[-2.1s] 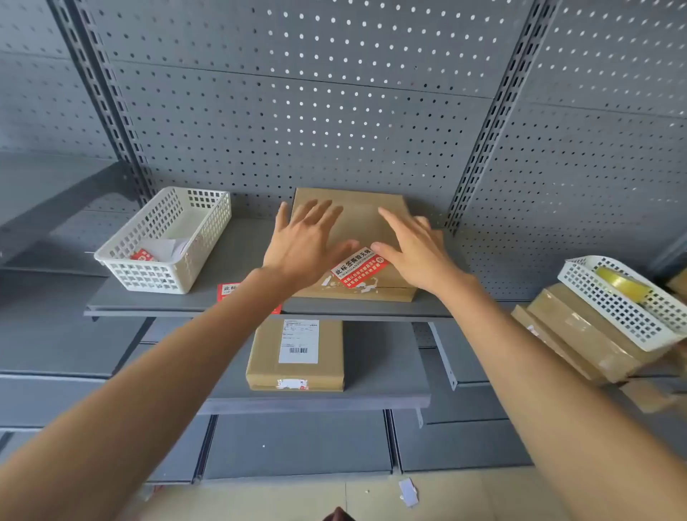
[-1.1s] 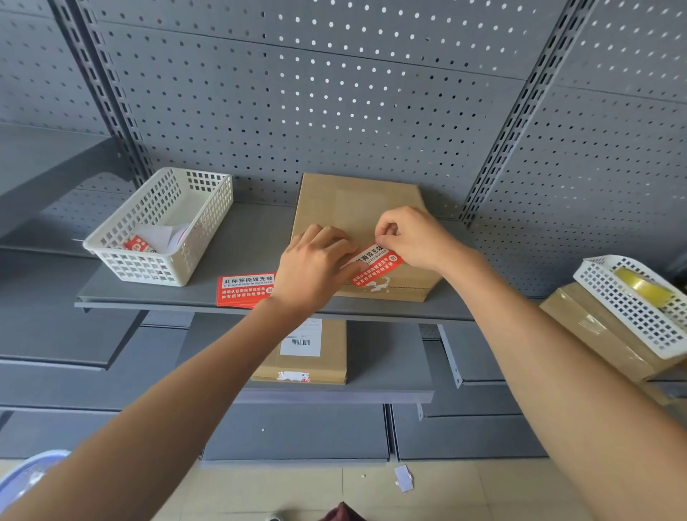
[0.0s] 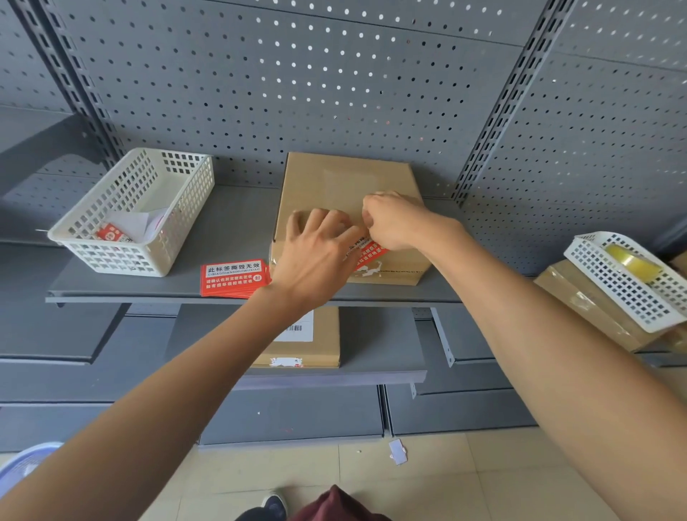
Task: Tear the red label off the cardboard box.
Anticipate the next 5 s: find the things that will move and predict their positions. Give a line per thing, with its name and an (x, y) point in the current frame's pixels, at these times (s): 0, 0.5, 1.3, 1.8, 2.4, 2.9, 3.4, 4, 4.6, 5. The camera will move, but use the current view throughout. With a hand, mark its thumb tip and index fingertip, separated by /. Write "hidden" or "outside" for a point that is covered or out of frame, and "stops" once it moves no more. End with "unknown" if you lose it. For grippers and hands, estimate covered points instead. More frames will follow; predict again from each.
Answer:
left hand: (356, 248)/(355, 234) (356, 250)/(362, 228) (348, 252)/(347, 227) (317, 257)/(342, 230) (345, 248)/(343, 238) (351, 245)/(347, 239) (351, 245)/(345, 236) (363, 233)/(354, 233) stops
right hand: (380, 226)/(370, 227) (379, 217)/(370, 228) (367, 228)/(364, 227) (367, 219)/(370, 226) (368, 217)/(367, 216) (377, 241)/(378, 236) (378, 240)/(379, 234) (389, 234)/(391, 221) (391, 241)/(392, 236) (387, 243)/(387, 244)

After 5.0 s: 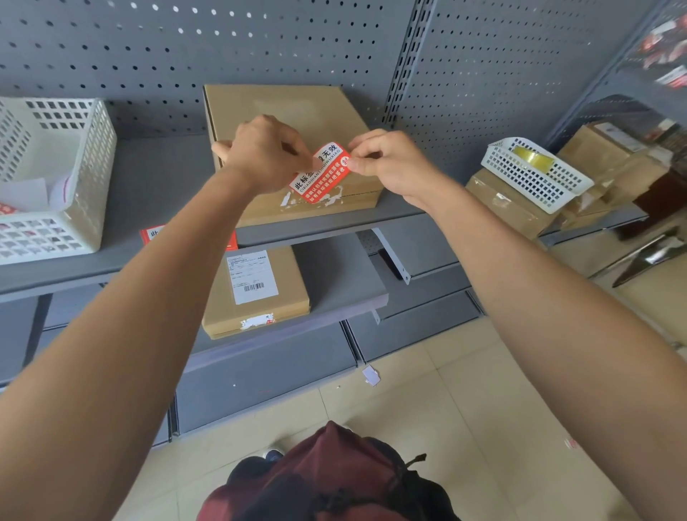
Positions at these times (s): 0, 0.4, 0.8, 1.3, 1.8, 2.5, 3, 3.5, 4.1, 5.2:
left hand: (319, 154)/(307, 158) (316, 154)/(306, 160) (318, 158)/(302, 165) (321, 155)/(306, 161) (317, 154)/(305, 159) (324, 161)/(312, 166) (321, 156)/(306, 169) (318, 154)/(307, 162) (315, 171)/(307, 158) (302, 199)/(305, 171)
right hand: (344, 165)/(345, 166) (348, 163)/(345, 159) (334, 182)/(365, 153) (335, 175)/(340, 163) (338, 166)/(342, 170) (339, 165)/(343, 171) (339, 165)/(340, 172) (337, 166)/(339, 169) (342, 167)/(343, 172) (321, 175)/(315, 166)

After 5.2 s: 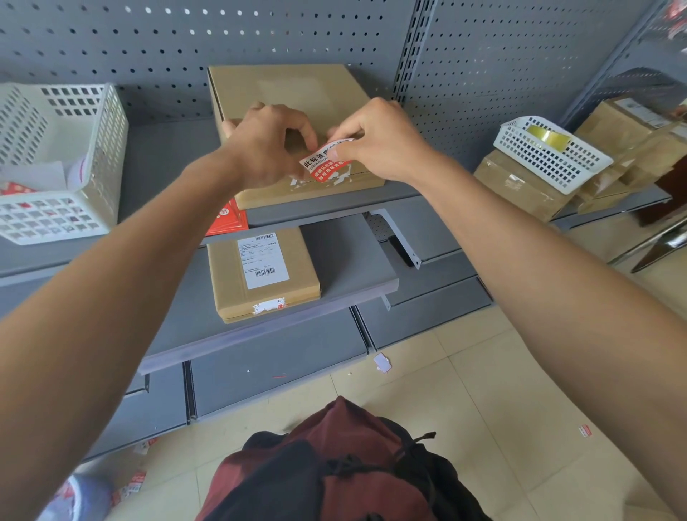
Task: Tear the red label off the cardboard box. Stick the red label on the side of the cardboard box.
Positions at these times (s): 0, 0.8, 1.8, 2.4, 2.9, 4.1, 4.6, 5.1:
red and white label: (327, 161) (334, 163) (340, 165) (342, 170) (345, 181) (352, 160) (342, 164) (331, 193)
left hand: (310, 178)/(313, 149) (322, 162)/(319, 152) (320, 166)/(318, 154) (327, 183)/(323, 169) (321, 202)/(326, 179) (332, 175)/(330, 169) (321, 165)/(312, 177) (309, 189)/(307, 197)
right hand: (330, 152)/(323, 144) (334, 157)/(323, 147) (341, 167)/(327, 155) (343, 181)/(332, 172) (341, 193)/(332, 183) (367, 159)/(358, 145) (368, 155)/(361, 149) (358, 185)/(359, 180)

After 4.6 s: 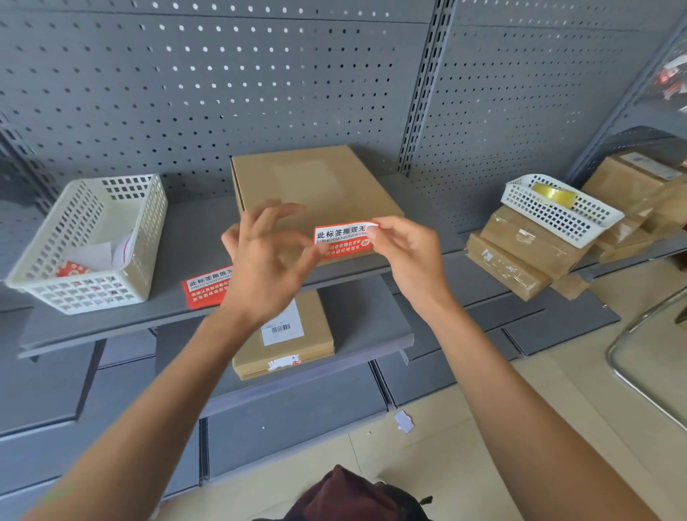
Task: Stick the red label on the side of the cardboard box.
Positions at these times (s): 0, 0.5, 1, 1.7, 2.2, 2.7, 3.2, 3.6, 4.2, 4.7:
red and white label: (346, 241) (336, 265) (335, 263) (323, 209) (309, 191) (305, 193) (306, 197) (308, 199) (307, 194) (302, 160)
large flat cardboard box: (311, 202) (311, 202) (311, 202) (299, 182) (297, 175) (294, 177) (293, 178) (293, 179) (292, 177) (295, 165)
left hand: (326, 244)/(319, 253) (316, 264)/(314, 270) (316, 265)/(313, 267) (300, 205)/(298, 208) (290, 181)/(287, 195) (286, 182)/(282, 196) (285, 188)/(283, 199) (287, 189)/(279, 202) (285, 187)/(241, 191) (271, 151)/(243, 137)
right hand: (369, 231)/(363, 226) (362, 257)/(362, 253) (355, 256)/(355, 252) (340, 200)/(343, 195) (328, 176)/(333, 183) (325, 177)/(332, 184) (325, 183)/(334, 191) (329, 180)/(337, 185) (330, 178)/(356, 151) (327, 138)/(339, 117)

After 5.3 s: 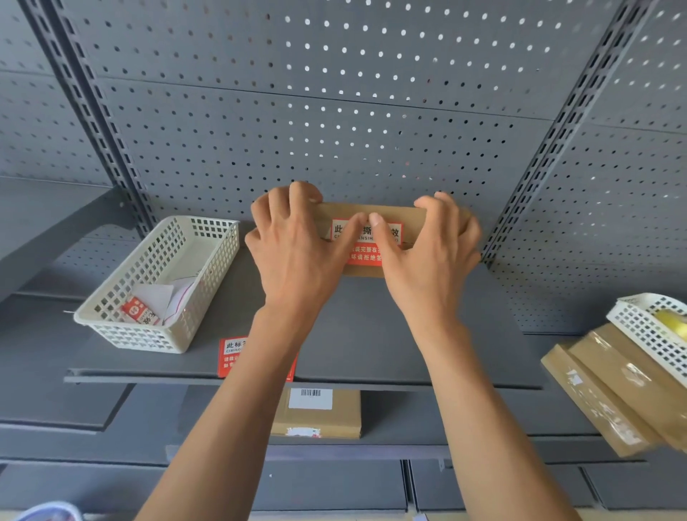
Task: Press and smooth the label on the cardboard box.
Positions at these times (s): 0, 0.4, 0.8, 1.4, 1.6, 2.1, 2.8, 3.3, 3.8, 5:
large flat cardboard box: (363, 236) (364, 240) (365, 240) (366, 240) (367, 242) (366, 244) (366, 248) stops
left hand: (368, 213)/(319, 203) (345, 214)/(319, 209) (328, 215)/(320, 216) (329, 230)/(321, 209) (332, 238)/(319, 207) (329, 261)/(319, 206) (362, 268)/(316, 214) (353, 268)/(315, 212) (348, 257)/(316, 211) (334, 281)/(314, 214)
right hand: (376, 217)/(417, 205) (396, 216)/(417, 207) (410, 217)/(414, 207) (400, 223)/(412, 204) (398, 233)/(409, 204) (397, 266)/(411, 204) (368, 263)/(407, 202) (381, 263)/(406, 205) (383, 258)/(406, 204) (374, 266)/(406, 202)

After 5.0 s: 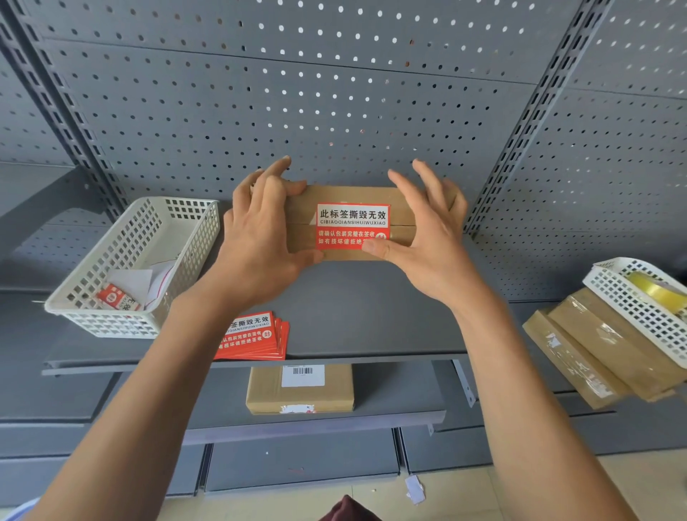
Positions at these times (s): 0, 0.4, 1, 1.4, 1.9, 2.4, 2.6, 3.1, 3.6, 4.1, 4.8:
left hand: (322, 256)/(298, 187) (334, 223)/(298, 185) (316, 260)/(297, 188) (361, 216)/(299, 191) (337, 222)/(301, 193) (325, 222)/(300, 185) (349, 238)/(285, 155) (364, 244)/(294, 173) (331, 240)/(300, 182) (326, 210)/(302, 180) (304, 199)/(300, 191)
right hand: (363, 239)/(393, 172) (370, 224)/(392, 172) (385, 249)/(388, 178) (357, 213)/(390, 178) (376, 221)/(387, 181) (381, 220)/(390, 175) (367, 240)/(388, 175) (350, 241)/(394, 168) (389, 237)/(391, 172) (397, 203)/(391, 173) (399, 191)/(387, 182)

